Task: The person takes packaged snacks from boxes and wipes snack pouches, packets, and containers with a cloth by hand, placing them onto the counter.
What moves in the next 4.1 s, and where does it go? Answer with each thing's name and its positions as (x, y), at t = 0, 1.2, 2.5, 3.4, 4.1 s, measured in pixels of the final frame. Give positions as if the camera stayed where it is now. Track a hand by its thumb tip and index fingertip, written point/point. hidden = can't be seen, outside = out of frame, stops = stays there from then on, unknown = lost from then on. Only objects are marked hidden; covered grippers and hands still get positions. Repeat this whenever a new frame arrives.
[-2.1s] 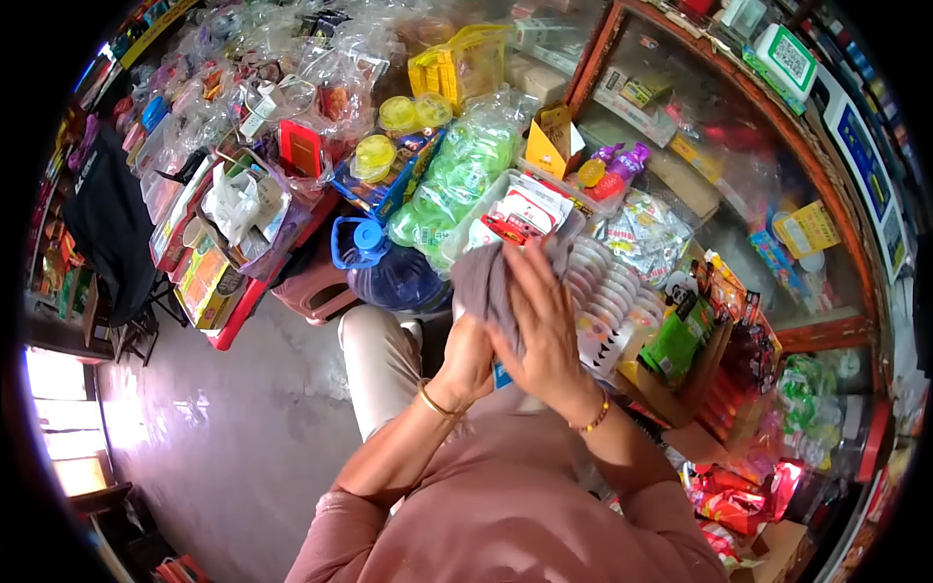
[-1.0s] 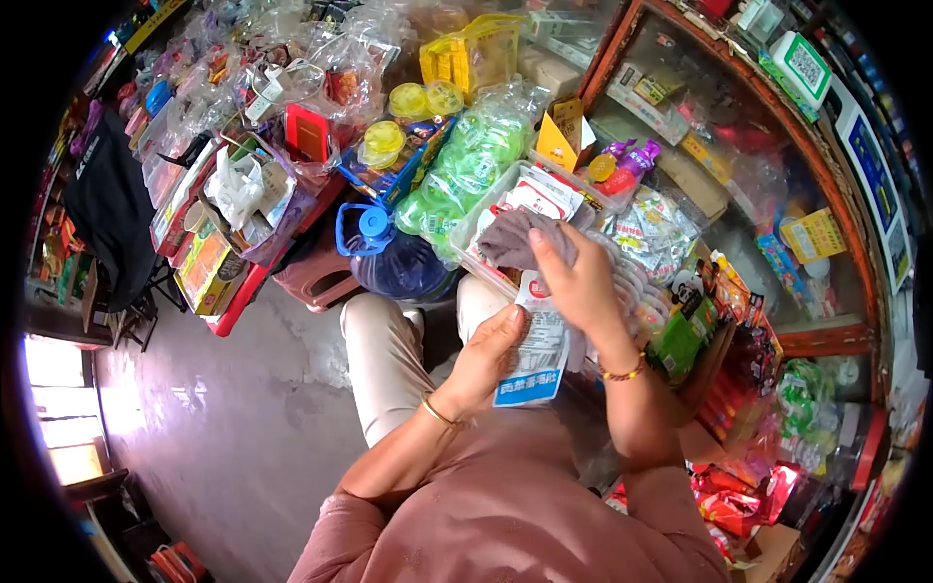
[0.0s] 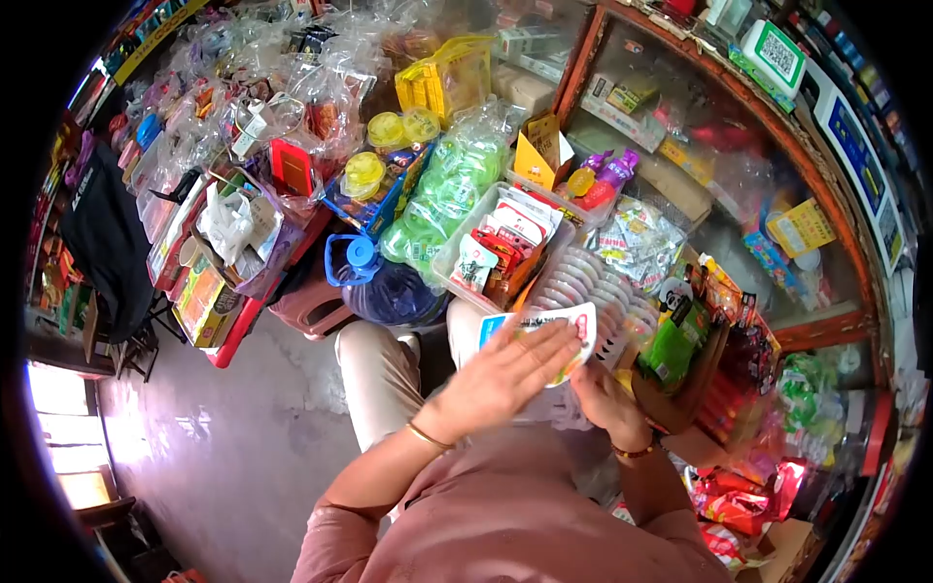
gray cloth: (569, 404) (586, 393) (676, 365) (627, 370) (559, 289)
white and blue snack pouch: (539, 338) (476, 246) (499, 275) (492, 273) (492, 273)
green snack pouch: (674, 345) (674, 345) (679, 339) (574, 291) (538, 315)
left hand: (534, 378)/(564, 342) (452, 249)/(448, 235) (512, 293)/(519, 273) (532, 294)/(567, 282) (525, 322)/(549, 309)
right hand: (565, 370)/(550, 357) (596, 376)/(585, 366) (689, 339)/(692, 344) (630, 364)/(632, 334) (557, 295)/(551, 269)

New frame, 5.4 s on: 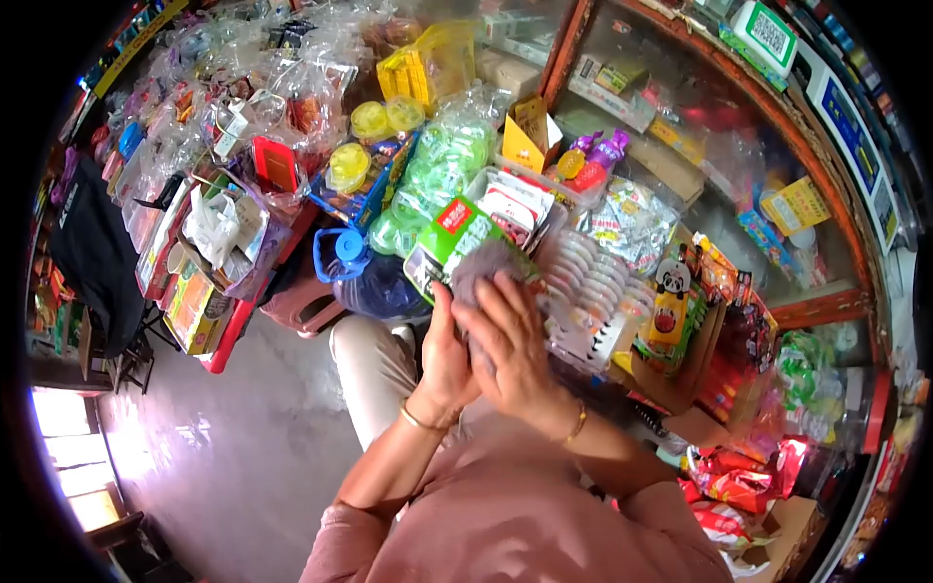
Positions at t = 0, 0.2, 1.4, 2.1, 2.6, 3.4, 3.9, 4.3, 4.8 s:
gray cloth: (491, 277) (539, 249) (474, 288) (574, 321) (619, 341) (604, 304) (643, 324) (658, 342) (653, 344)
green snack pouch: (459, 248) (473, 280) (479, 258) (464, 268) (639, 296) (596, 231) (541, 94) (551, 115) (559, 117)
left hand: (427, 283)/(493, 268) (423, 287)/(487, 261) (420, 297)/(465, 275) (431, 251)/(485, 239) (546, 151)/(557, 136) (579, 155)/(576, 152) (537, 71)/(527, 79) (551, 82)/(556, 72) (537, 75)/(529, 75)
right hand: (473, 344)/(462, 303) (528, 287)/(535, 249) (457, 353)/(436, 314) (576, 286)/(571, 263) (632, 310)/(631, 300) (616, 254)/(616, 251) (662, 298)/(657, 293) (678, 320)/(671, 319) (674, 325)/(666, 322)

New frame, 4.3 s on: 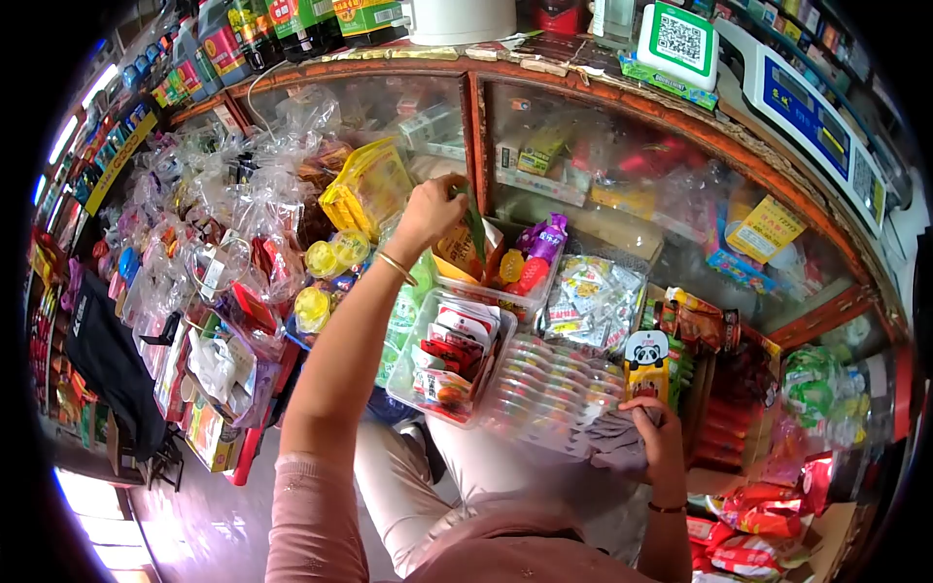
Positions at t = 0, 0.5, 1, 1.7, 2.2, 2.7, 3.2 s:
gray cloth: (618, 437) (612, 441) (616, 446) (669, 454) (668, 449) (616, 413) (427, 434)
yellow panda snack pouch: (646, 367) (646, 367) (646, 367) (646, 367) (651, 391) (519, 388) (489, 389)
left hand: (460, 197)/(465, 180) (442, 196)/(436, 196) (447, 209)/(439, 209) (581, 376)/(585, 369) (614, 409)/(607, 370) (483, 395)/(531, 383) (429, 428)/(477, 404)
right hand: (637, 411)/(630, 410) (633, 417)/(625, 415) (633, 423)/(626, 420) (682, 419)/(688, 413) (669, 410)/(678, 399) (622, 432)/(639, 386) (439, 460)/(421, 441)

